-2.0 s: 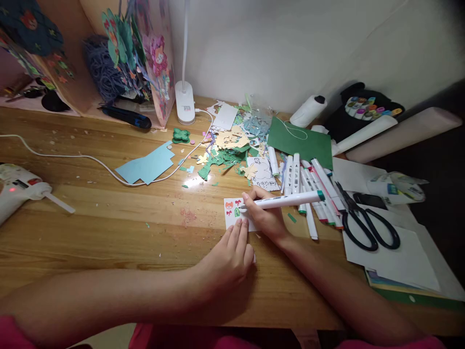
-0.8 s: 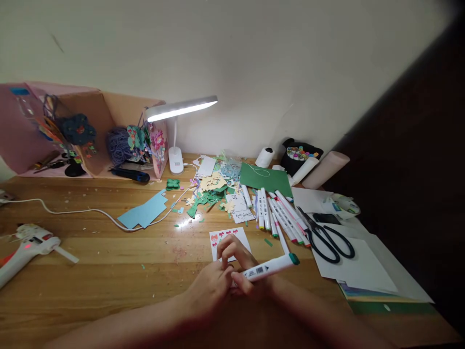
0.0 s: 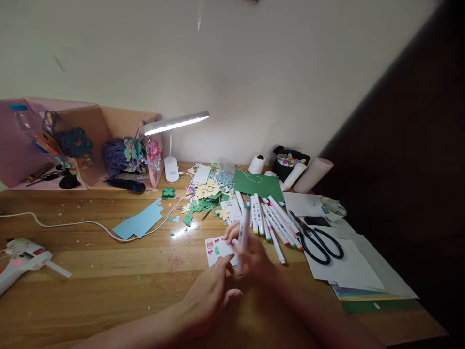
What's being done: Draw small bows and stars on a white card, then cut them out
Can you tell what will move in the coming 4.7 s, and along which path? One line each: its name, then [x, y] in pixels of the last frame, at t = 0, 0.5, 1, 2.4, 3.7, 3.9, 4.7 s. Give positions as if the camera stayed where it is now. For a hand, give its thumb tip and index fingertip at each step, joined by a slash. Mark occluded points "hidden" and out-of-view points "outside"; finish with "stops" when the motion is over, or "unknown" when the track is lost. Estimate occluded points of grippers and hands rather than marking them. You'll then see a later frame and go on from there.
white marker with dark green ends: [244, 236] [280, 210] hidden hidden hidden hidden hidden
white marker with light green ends: hidden hidden hidden [264, 215] [240, 230] [239, 231] [260, 258]
left hand: [233, 285]/[235, 265] [234, 289]/[241, 293] [233, 293]/[240, 297] [229, 291]/[238, 298] [219, 236]/[221, 229] [220, 236]/[218, 246] [234, 270]/[225, 276]
right hand: [236, 240]/[232, 239] [285, 224]/[284, 215] [281, 232]/[275, 239] [267, 226]/[268, 220] [259, 216]/[263, 238] [259, 217]/[260, 237] [243, 258]/[240, 275]

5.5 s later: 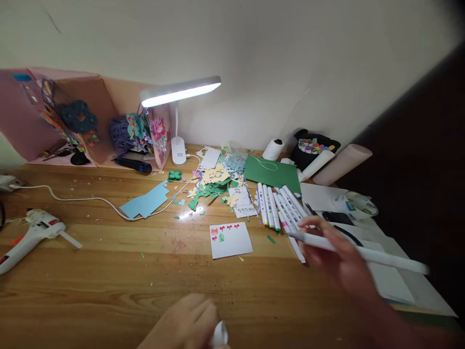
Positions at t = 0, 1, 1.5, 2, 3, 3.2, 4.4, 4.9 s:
white marker with light green ends: [357, 252] [262, 231] stops
left hand: [227, 345]/[214, 339] [243, 277]/[234, 265] [242, 274]/[235, 266] [243, 275]/[235, 263] [242, 278]/[235, 267] stops
right hand: [321, 225]/[306, 228] [230, 226]/[240, 235] stops

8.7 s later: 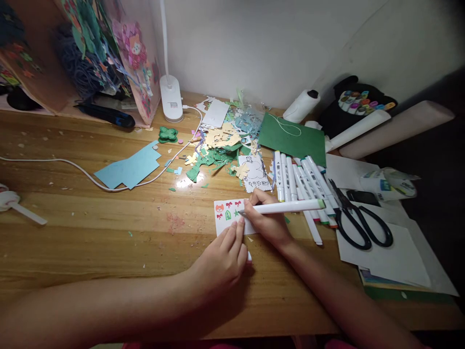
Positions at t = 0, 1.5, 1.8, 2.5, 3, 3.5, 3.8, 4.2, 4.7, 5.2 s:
white marker with light green ends: [283, 207] [284, 207] [283, 208] [279, 210] [281, 208] [280, 209] [282, 208] [283, 208] [284, 209] [328, 248]
left hand: [247, 259]/[240, 245] [243, 258]/[240, 248] [242, 256]/[240, 245] [242, 257]/[242, 241] [243, 256]/[240, 243] [242, 257]/[242, 242] [244, 258]/[241, 245] [244, 258]/[242, 245] [243, 257]/[241, 246] [257, 260]/[246, 254]
right hand: [243, 202]/[254, 212] [244, 203]/[255, 213] [241, 202]/[252, 213] [238, 204]/[250, 215] [241, 204]/[253, 215] [239, 207]/[252, 217] [241, 206]/[254, 214] [243, 207]/[256, 215] [244, 202]/[255, 212] [279, 239]/[275, 249]

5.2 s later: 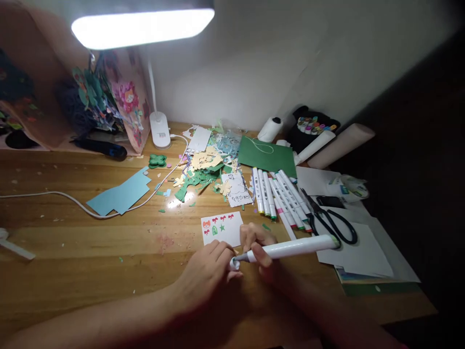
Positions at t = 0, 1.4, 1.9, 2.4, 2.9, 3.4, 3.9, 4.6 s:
white marker with light green ends: [291, 249] [261, 243] [309, 183] [294, 191] hidden hidden hidden hidden
white marker with orange ends: hidden hidden hidden hidden hidden [293, 191] [308, 172] [261, 234]
left hand: [242, 271]/[233, 267] [231, 264]/[231, 266] [228, 271]/[230, 281] [224, 273]/[227, 284] [225, 274]/[229, 285] [227, 274]/[229, 285] [229, 270]/[231, 280] [241, 259]/[238, 263]
right hand: [252, 246]/[253, 257] [234, 260]/[222, 235] [303, 186]/[299, 179] [299, 190]/[296, 188] [293, 203]/[295, 206] [299, 210]/[299, 213] [318, 188]/[320, 187] [277, 237]/[281, 187]

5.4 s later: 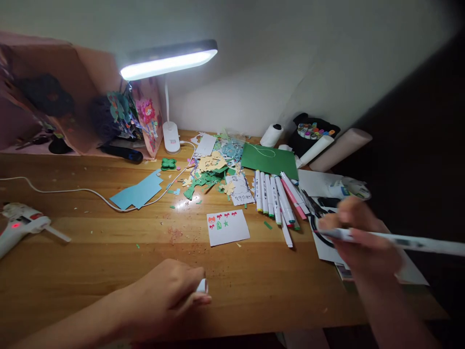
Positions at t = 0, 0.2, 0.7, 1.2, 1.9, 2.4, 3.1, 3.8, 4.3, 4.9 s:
white marker with orange ends: [400, 242] [318, 238] [266, 211] stops
left hand: [217, 298]/[203, 302] [234, 280]/[232, 271] [242, 259]/[237, 248] [241, 259]/[238, 244] stops
right hand: [325, 241]/[312, 236] [282, 233]/[277, 230] [235, 209]/[244, 217] [235, 212]/[246, 221] stops

